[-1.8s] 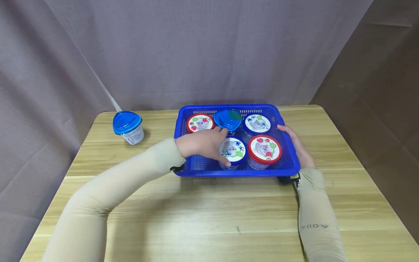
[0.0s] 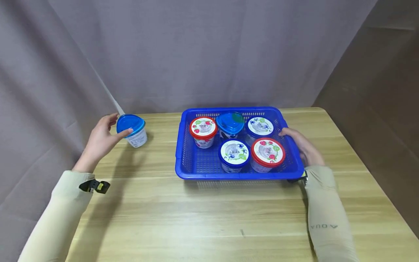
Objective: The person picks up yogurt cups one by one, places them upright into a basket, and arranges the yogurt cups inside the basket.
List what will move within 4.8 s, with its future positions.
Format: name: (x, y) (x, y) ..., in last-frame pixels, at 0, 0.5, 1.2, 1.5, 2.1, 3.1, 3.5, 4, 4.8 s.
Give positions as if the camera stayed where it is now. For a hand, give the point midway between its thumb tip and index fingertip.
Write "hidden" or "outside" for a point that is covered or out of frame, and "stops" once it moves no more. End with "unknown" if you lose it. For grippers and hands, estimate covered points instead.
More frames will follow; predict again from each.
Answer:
yogurt cup with blue triangular lid: (133, 130) (135, 131) (142, 126) (142, 127) (140, 118) (163, 110) (175, 115) (186, 123) (196, 139)
left hand: (134, 122) (136, 124) (143, 120) (144, 121) (141, 112) (163, 104) (178, 110) (188, 118) (200, 132)

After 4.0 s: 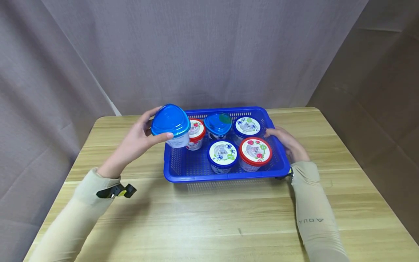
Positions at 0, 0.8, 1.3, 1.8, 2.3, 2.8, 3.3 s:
yogurt cup with blue triangular lid: (174, 126) (184, 142) (190, 148) (192, 152) (193, 155) stops
left hand: (175, 121) (188, 135) (195, 142) (197, 149) stops

